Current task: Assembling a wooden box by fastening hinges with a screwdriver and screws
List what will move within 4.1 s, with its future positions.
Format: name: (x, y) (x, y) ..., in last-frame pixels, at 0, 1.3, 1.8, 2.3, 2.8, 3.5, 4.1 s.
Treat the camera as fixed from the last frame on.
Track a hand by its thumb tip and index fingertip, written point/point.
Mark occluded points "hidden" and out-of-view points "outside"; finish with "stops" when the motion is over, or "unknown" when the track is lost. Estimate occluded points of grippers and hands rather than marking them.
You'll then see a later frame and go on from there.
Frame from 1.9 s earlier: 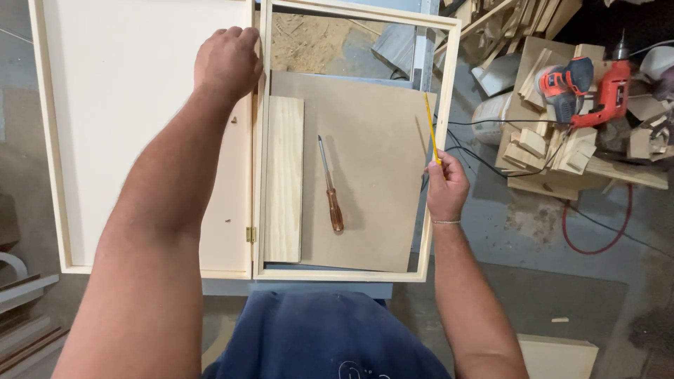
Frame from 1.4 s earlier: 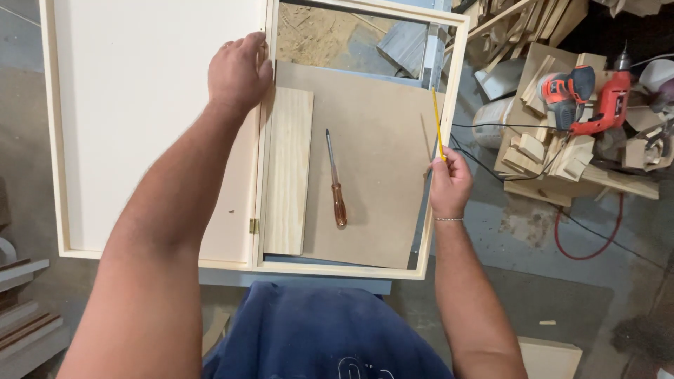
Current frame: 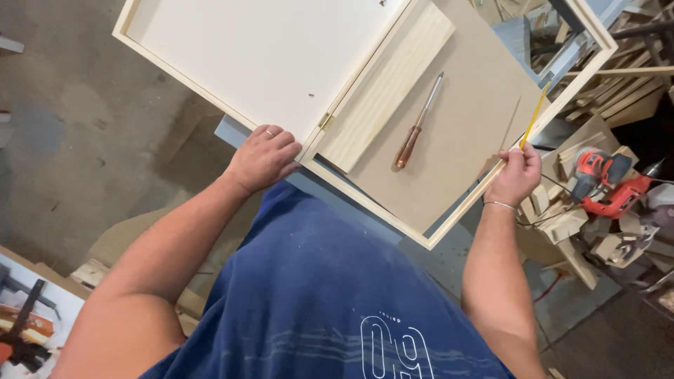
yellow screwdriver: (531, 126) (529, 123) (529, 122) (531, 123) (478, 123) (380, 131) (360, 126)
left hand: (303, 165)/(294, 151) (331, 129)/(324, 123) (322, 133)/(322, 125) (322, 134)/(323, 121) (324, 136)/(325, 118) (321, 132)/(322, 130) (321, 131)/(321, 131)
right hand: (512, 151)/(521, 140) (505, 152)/(512, 142) (510, 150)/(517, 140) (509, 150)/(517, 139) (473, 153)/(479, 140) (401, 154)/(404, 140) (380, 133)/(373, 125)

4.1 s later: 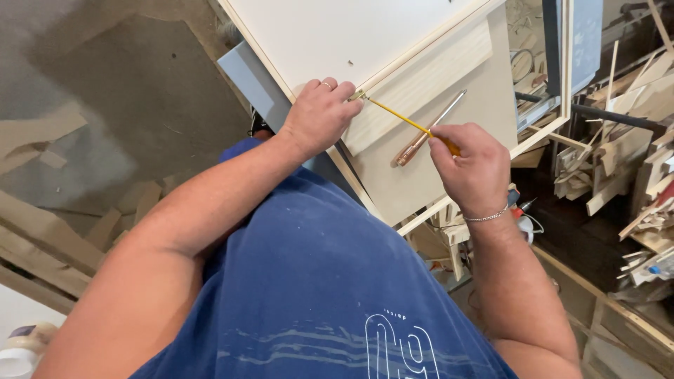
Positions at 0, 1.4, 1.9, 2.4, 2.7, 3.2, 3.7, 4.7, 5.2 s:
yellow screwdriver: (416, 125) (413, 119) (414, 119) (413, 119) (414, 119) (413, 120) (406, 119) (433, 147) (458, 140)
left hand: (348, 108)/(350, 109) (344, 107)/(350, 107) (344, 107)/(350, 107) (345, 107)/(350, 108) (345, 107)/(350, 108) (344, 106)/(350, 107) (343, 107)/(349, 108) (377, 113)/(379, 109) (360, 122)/(362, 114)
right hand: (435, 140)/(433, 130) (432, 132)/(428, 123) (432, 132)/(428, 122) (432, 132)/(428, 123) (432, 132)/(428, 122) (432, 130)/(428, 121) (421, 128)/(418, 121) (458, 161)/(458, 149) (438, 163)/(450, 155)

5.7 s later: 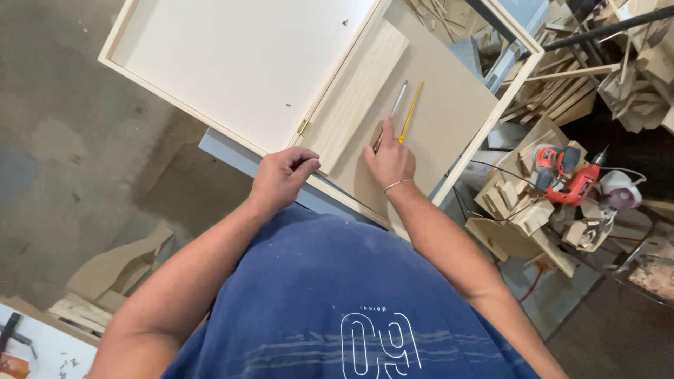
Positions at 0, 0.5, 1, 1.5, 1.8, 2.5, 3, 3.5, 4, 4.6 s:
brown-handled screwdriver: (391, 117) (400, 154) (420, 226) (429, 222) (427, 218) (394, 205) (384, 186) (384, 143) stops
small screw: (308, 162) (330, 175) (357, 191) (369, 189) (363, 186) (330, 176) hidden hidden hidden hidden
left hand: (315, 162)/(317, 160) (305, 168)/(309, 161) (346, 185)/(349, 175) (360, 187)/(362, 178) (354, 186)/(357, 178) (326, 178)/(331, 170) (306, 152)/(311, 143) (280, 118)/(282, 115) (287, 128)/(286, 129) (412, 236)/(407, 232)
right hand: (368, 151)/(388, 119) (419, 179)/(415, 165) (449, 253)/(454, 241) (462, 246)/(464, 235) (457, 242)/(458, 232) (419, 226)/(417, 218) (413, 202)/(412, 189) (378, 171)/(376, 159) (386, 179)/(388, 167) (494, 258)/(489, 259)

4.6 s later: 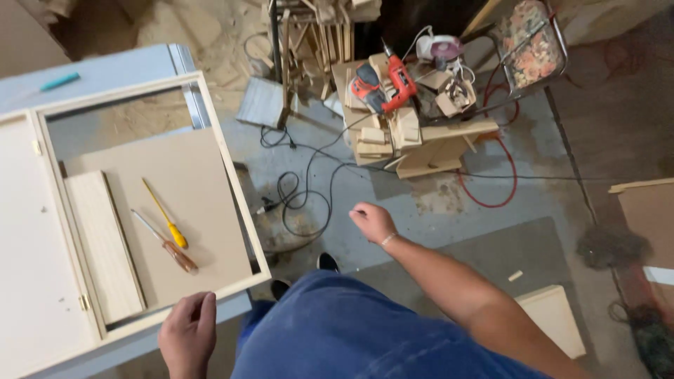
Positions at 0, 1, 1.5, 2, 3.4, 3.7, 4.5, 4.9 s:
yellow screwdriver: (165, 215) (165, 215) (165, 215) (165, 215) (184, 216) (191, 208) (57, 300) (41, 311)
left hand: (209, 299)/(210, 298) (315, 205)/(310, 208) (349, 182)/(342, 187) (345, 246)/(342, 252) (118, 351)/(103, 355) (108, 345)/(89, 347) (110, 313)/(87, 310) (86, 320)/(85, 315)
right hand: (353, 216)/(355, 220) (389, 114)/(397, 126) unknown

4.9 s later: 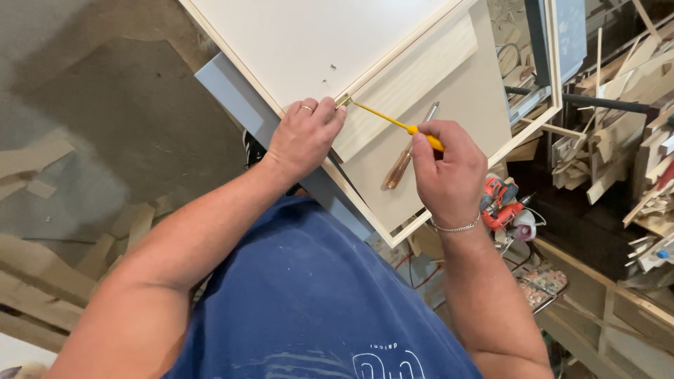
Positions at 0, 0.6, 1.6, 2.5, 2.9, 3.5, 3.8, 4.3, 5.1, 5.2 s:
yellow screwdriver: (402, 126) (397, 119) (382, 112) (405, 128) (385, 128) (382, 127) (383, 128) (381, 126) stops
right hand: (422, 132)/(420, 126) (418, 126)/(416, 120) (393, 115)/(396, 112) (424, 128)/(425, 124) (404, 132)/(404, 128) (399, 130)/(399, 126) (399, 128)/(399, 126) (398, 128)/(398, 126) (392, 128)/(394, 126) (389, 128)/(393, 126)

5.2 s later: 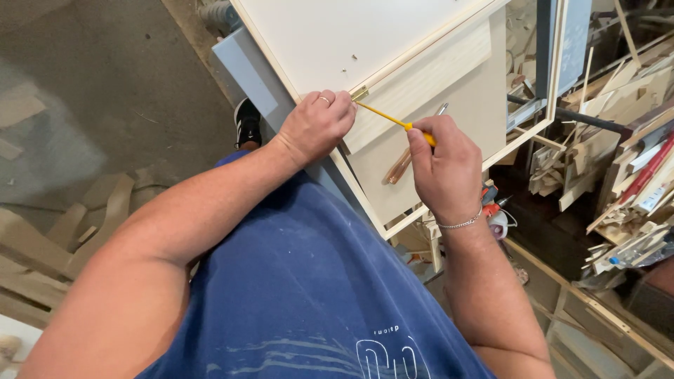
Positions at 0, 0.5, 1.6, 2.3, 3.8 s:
yellow screwdriver: (400, 123) (390, 114) (456, 143) stops
brown-handled screwdriver: (409, 152) (409, 152) (409, 152) (422, 158) (489, 286)
small screw: (344, 69) (344, 69) (344, 69) (342, 46) (409, 215)
left hand: (348, 109)/(347, 109) (347, 109)/(346, 108) (346, 101)/(344, 94) (326, 59)/(323, 59) (410, 206)/(414, 191)
right hand: (413, 129)/(416, 126) (398, 124)/(413, 116) (429, 168)/(436, 157) (390, 180)/(402, 161) (487, 284)/(485, 274)

